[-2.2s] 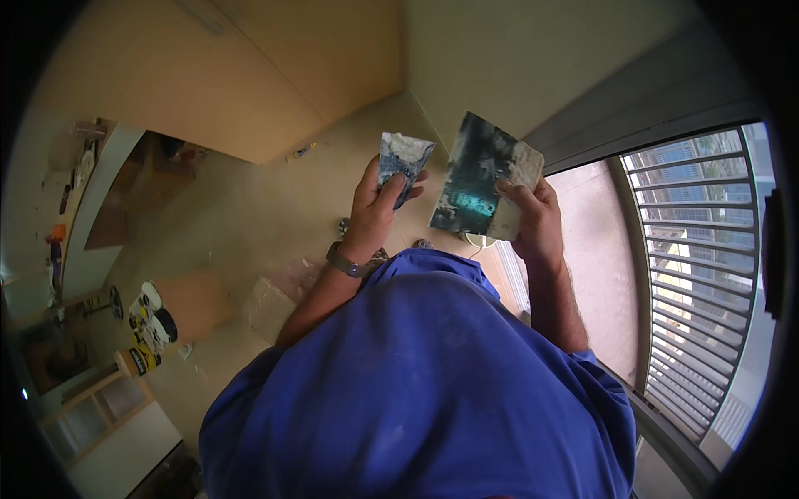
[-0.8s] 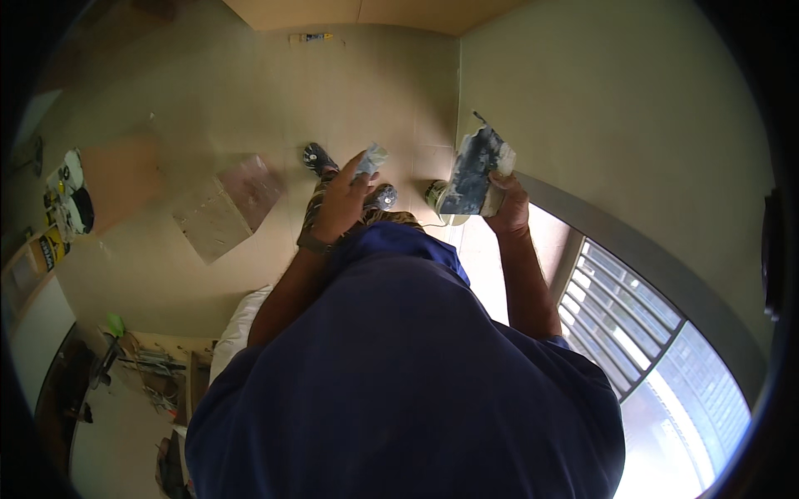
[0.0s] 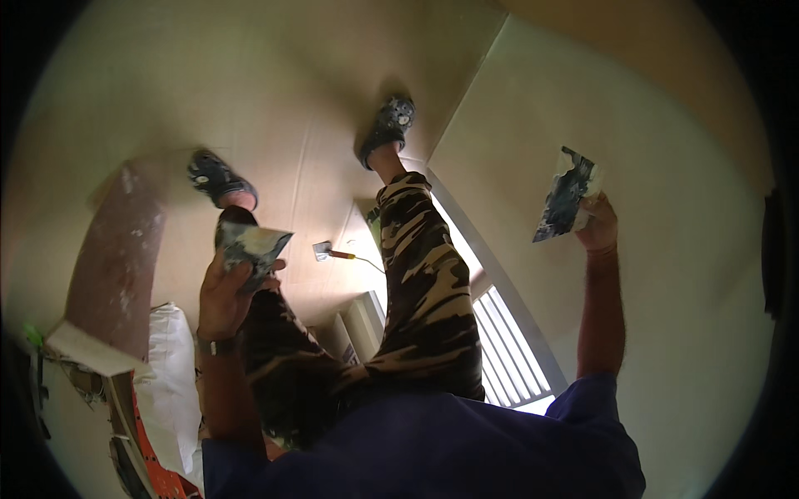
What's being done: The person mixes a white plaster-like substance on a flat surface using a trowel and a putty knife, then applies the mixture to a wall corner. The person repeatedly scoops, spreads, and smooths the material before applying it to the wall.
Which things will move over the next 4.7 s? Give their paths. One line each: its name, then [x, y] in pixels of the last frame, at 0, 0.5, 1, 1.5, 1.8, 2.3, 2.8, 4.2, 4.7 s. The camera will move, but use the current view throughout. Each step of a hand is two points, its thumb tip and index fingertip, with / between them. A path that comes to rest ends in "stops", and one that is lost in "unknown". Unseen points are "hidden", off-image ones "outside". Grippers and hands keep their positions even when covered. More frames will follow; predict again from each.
wide metal scraper: [567, 195] [566, 117] [548, 80] [552, 75] [548, 84] [554, 76] [540, 76] [512, 108] [537, 78]
small putty knife: [253, 252] [245, 263] [246, 274] [248, 279] [250, 280] [254, 276] [254, 274] [263, 282] [266, 278]
left hand: [244, 263]/[250, 234] [238, 270]/[242, 244] [233, 279]/[242, 262] [237, 283]/[245, 267] [239, 286]/[247, 268] [241, 281]/[250, 266] [244, 281]/[254, 263] [254, 288]/[264, 266] [255, 286]/[267, 268]
right hand: [585, 202]/[574, 178] [581, 130]/[576, 115] [533, 92]/[539, 85] [535, 87]/[541, 77] [533, 99]/[539, 92] [534, 83]/[540, 79] [526, 89]/[531, 79] [500, 125]/[505, 119] [520, 88]/[526, 84]

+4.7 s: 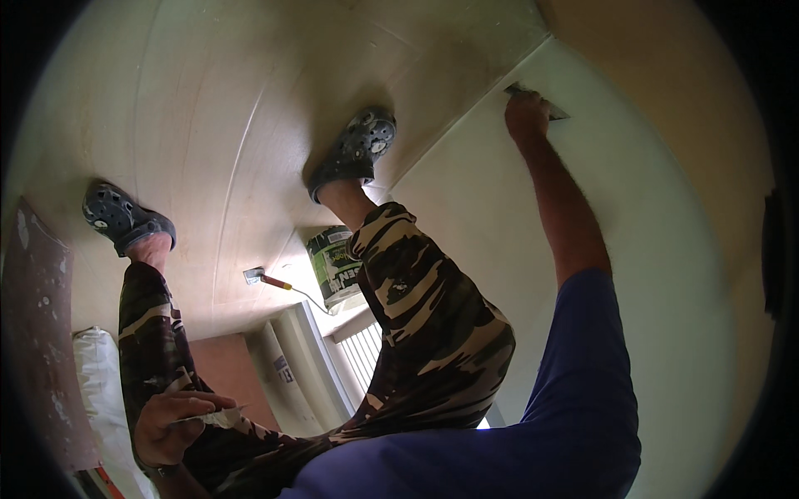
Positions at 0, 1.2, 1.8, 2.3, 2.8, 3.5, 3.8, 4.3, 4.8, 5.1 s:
wide metal scraper: [537, 100] [565, 100] [506, 129] [518, 123] [572, 129] [398, 224] [300, 388] [553, 209] [565, 224] [618, 130]
small putty knife: [212, 417] [211, 415] [217, 418] [219, 419] [221, 422] [237, 366] [216, 351] [251, 406] [274, 394] [278, 397]
left hand: [202, 426]/[210, 405] [199, 423]/[211, 405] [204, 424]/[217, 406] [201, 428]/[217, 412] [212, 428]/[227, 415] [227, 385]/[244, 355] [221, 385]/[232, 324] [230, 420]/[250, 379] [256, 408]/[279, 373] [262, 410]/[285, 378]
right hand: [515, 107]/[521, 103] [541, 111]/[545, 103] [496, 147]/[499, 140] [504, 142]/[506, 135] [553, 141]/[557, 134] [422, 265]/[414, 238] [374, 390]/[336, 396] [573, 190]/[573, 187] [580, 202]/[581, 199] [616, 159]/[618, 154]

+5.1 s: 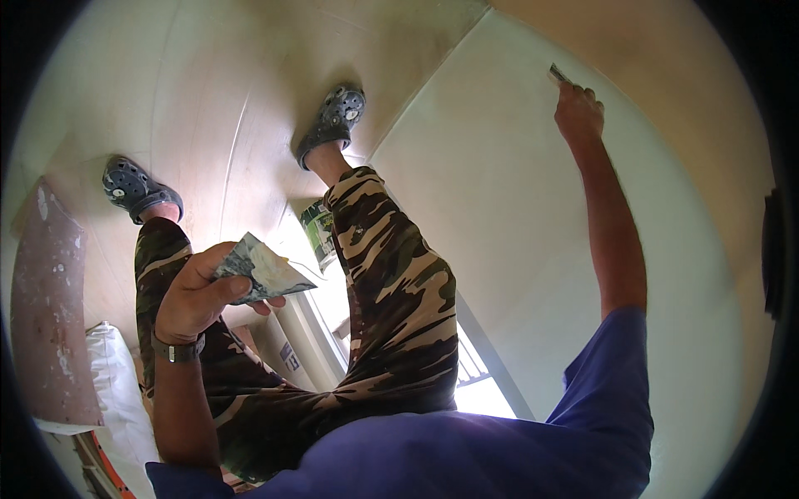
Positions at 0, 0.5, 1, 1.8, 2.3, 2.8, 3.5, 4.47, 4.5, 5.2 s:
wide metal scraper: [562, 79] [484, 114] [501, 63] [360, 164] [251, 217] [274, 236] [520, 71] [513, 67] [512, 68] [502, 75]
small putty knife: [260, 272] [251, 286] [223, 310] [216, 187] [187, 182] [180, 223] [176, 275] [162, 310] [162, 310] [171, 302]
left hand: [245, 282]/[267, 257] [235, 296]/[255, 277] [211, 317]/[226, 292] [205, 197]/[217, 166] [192, 203]/[189, 160] [229, 228]/[235, 187] [168, 292]/[169, 256] [151, 314]/[156, 293] [152, 314]/[157, 294] [160, 316]/[162, 283]
right hand: [563, 103]/[566, 100] [494, 133]/[496, 126] [498, 81]/[499, 75] [401, 183]/[385, 147] [284, 222]/[268, 195] [321, 247]/[312, 205] [546, 84]/[533, 69] [511, 86]/[506, 72] [510, 89]/[506, 75] [485, 89]/[490, 84]

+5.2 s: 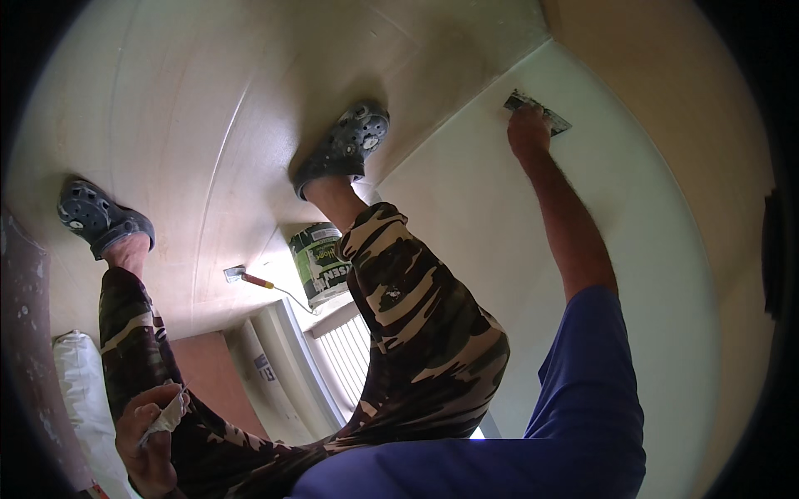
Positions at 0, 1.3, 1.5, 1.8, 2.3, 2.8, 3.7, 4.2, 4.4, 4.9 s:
wide metal scraper: [538, 110] [519, 117] [501, 130] [544, 131] [539, 151] [496, 168] [591, 104] [521, 159] [500, 206] [473, 286]
small putty knife: [166, 417] [169, 416] [170, 415] [176, 421] [187, 428] [190, 432] [205, 406] [214, 407] [228, 413] [247, 380]
left hand: [157, 436]/[148, 393] [163, 426]/[160, 398] [161, 425]/[159, 397] [169, 432]/[168, 403] [177, 441]/[177, 413] [182, 443]/[184, 422] [197, 416]/[208, 394] [200, 422]/[216, 397] [208, 429]/[228, 403] [248, 404]/[256, 374]
right hand: [517, 122]/[523, 117] [497, 130]/[504, 127] [481, 148]/[487, 140] [529, 150]/[533, 135] [522, 165]/[525, 155] [493, 192]/[495, 183] [580, 114]/[584, 110] [542, 176]/[536, 170] [523, 225]/[516, 217] [487, 303]/[481, 294]

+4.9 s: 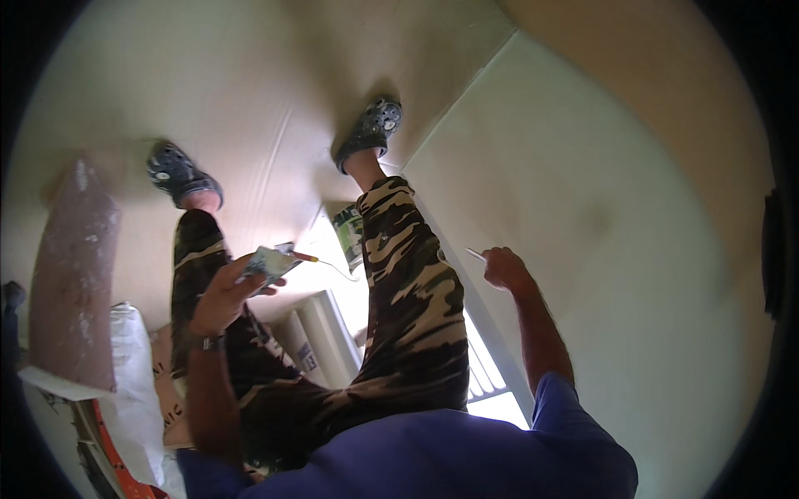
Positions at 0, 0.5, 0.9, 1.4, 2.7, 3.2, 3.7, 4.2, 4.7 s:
wide metal scraper: [477, 254] [497, 286] [519, 319] [514, 430] outside [584, 419] [609, 423] [599, 433] [599, 462]
small putty knife: [268, 266] [389, 483] outside outside outside outside outside outside outside
left hand: [264, 280]/[276, 267] [393, 497]/[391, 462] outside outside outside outside outside outside outside
right hand: [488, 269]/[485, 263] [501, 303]/[499, 293] [526, 332]/[521, 314] [516, 426]/[524, 423] [534, 489]/[530, 497] [586, 412]/[593, 411] [599, 425]/[615, 415] [605, 429]/[612, 426] [611, 450]/[618, 451]

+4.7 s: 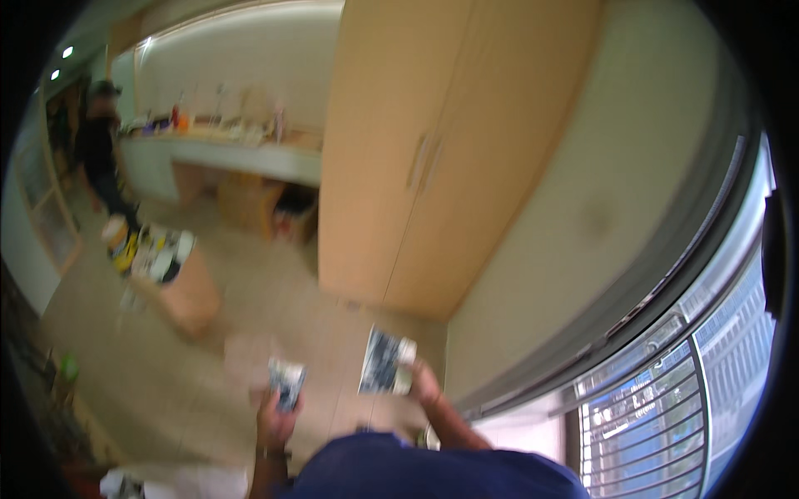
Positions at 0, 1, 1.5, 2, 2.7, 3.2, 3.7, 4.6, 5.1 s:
wide metal scraper: [387, 363] [362, 349] [357, 354] [358, 355] [346, 389] [339, 391] [320, 376] [345, 376] [349, 352]
small putty knife: [286, 383] [308, 365] [331, 369] [330, 381] [314, 395] [307, 406] [273, 409] [215, 437] [178, 420]
left hand: [281, 389]/[286, 377] [299, 375]/[301, 361] [335, 387]/[331, 369] [331, 404]/[330, 384] [305, 399]/[308, 389] [299, 411]/[300, 400] [263, 411]/[267, 405] [208, 443]/[211, 433] [178, 437]/[173, 427]
right hand: [405, 362]/[396, 354] [376, 346]/[368, 341] [368, 351]/[362, 348] [374, 351]/[366, 346] [362, 399]/[349, 387] [354, 402]/[337, 394] [326, 378]/[321, 371] [346, 371]/[345, 367] [343, 370]/[343, 365]

